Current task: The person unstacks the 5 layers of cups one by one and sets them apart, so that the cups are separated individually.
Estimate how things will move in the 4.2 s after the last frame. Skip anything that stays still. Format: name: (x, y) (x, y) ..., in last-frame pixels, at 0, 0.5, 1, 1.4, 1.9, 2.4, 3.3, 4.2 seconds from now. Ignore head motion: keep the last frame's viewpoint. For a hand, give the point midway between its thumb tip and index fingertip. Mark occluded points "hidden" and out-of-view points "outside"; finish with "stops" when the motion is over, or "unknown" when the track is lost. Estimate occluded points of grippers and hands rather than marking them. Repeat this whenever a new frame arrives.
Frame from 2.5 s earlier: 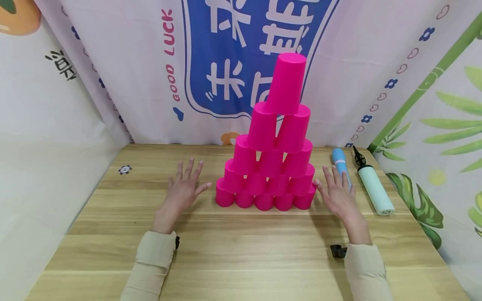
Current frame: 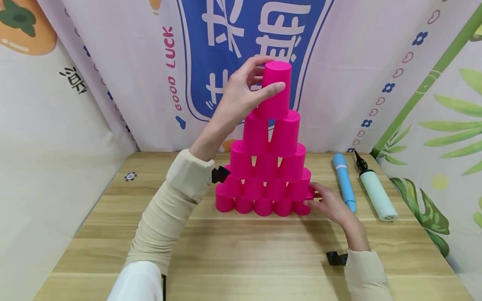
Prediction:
pink plastic cup: (276, 90) (255, 84) (193, 112) (178, 135) (183, 154) (189, 163) stops
left hand: (270, 75) (245, 72) (181, 102) (165, 127) (174, 148) (181, 157) (183, 125) (249, 121)

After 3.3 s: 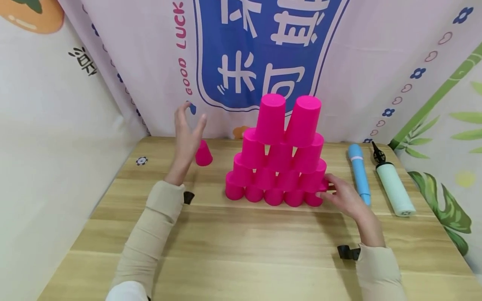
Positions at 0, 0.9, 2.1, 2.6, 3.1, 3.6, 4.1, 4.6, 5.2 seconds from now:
pink plastic cup: (270, 119) (271, 118) (210, 112) (184, 129) (183, 143) (180, 144) (182, 151) (189, 152) (191, 153)
left hand: (194, 112) (266, 108) (201, 101) (174, 118) (175, 135) (170, 136) (173, 144) (181, 146) (180, 140)

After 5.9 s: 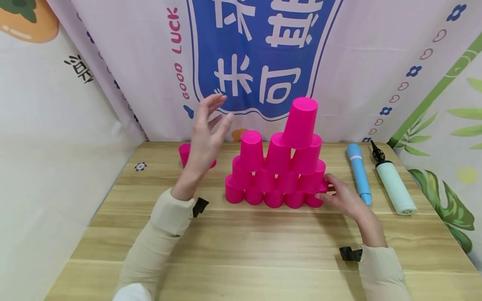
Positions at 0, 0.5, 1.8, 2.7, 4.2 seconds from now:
pink plastic cup: (300, 123) (300, 123) (302, 122) (176, 117) (170, 163)
left hand: (220, 107) (272, 112) (293, 117) (168, 111) (160, 160)

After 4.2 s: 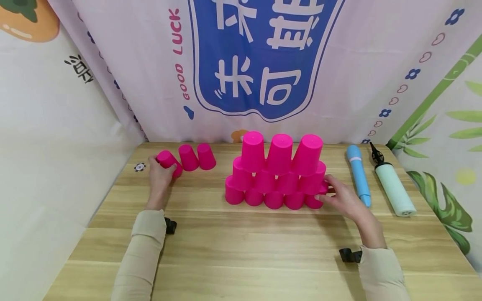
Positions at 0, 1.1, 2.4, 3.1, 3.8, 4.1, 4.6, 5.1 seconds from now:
pink plastic cup: (252, 151) (252, 151) (252, 151) (253, 151) (238, 140) (205, 134) (182, 150) (188, 165)
left hand: (160, 160) (161, 159) (239, 138) (244, 144) (226, 131) (191, 125) (170, 141) (178, 157)

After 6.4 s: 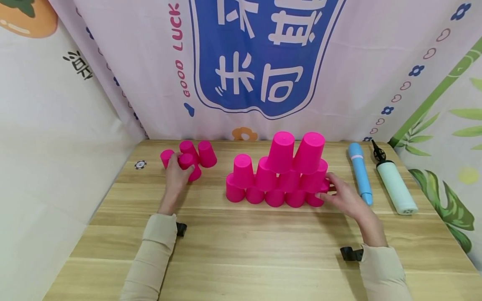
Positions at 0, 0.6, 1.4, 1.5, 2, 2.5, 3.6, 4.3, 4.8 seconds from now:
pink plastic cup: (281, 151) (281, 151) (281, 151) (281, 151) (281, 151) (281, 151) (203, 140) (209, 160) (209, 164)
left hand: (181, 160) (180, 156) (198, 157) (198, 156) (217, 142) (271, 136) (195, 133) (201, 153) (201, 156)

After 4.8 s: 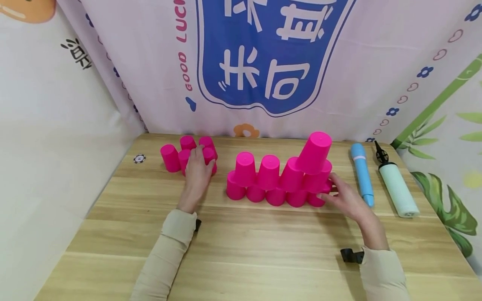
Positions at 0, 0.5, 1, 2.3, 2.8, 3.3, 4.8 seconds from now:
pink plastic cup: (314, 152) (314, 152) (314, 152) (314, 149) (280, 146) (168, 153) (170, 169)
left hand: (202, 153) (201, 155) (200, 156) (313, 140) (277, 141) (163, 144) (160, 164)

